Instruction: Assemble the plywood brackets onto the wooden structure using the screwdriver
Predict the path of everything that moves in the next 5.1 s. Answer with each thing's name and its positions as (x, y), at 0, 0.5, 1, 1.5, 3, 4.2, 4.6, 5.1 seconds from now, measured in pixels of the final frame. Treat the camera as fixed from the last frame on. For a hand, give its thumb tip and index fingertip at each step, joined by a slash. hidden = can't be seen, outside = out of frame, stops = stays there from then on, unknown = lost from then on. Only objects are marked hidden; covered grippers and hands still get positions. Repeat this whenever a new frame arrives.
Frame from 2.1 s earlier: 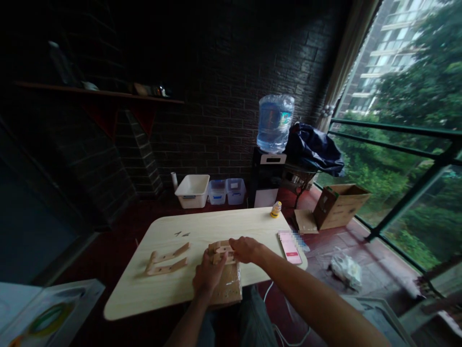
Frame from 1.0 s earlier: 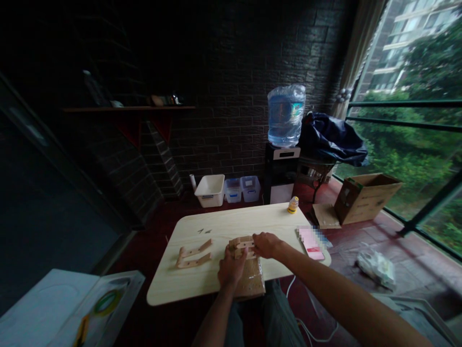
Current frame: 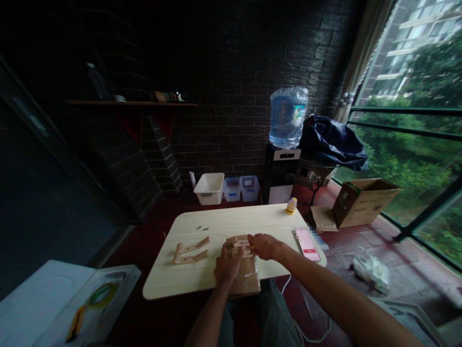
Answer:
right hand: (256, 249)/(251, 242) (252, 251)/(250, 241) (249, 249)/(251, 241) stops

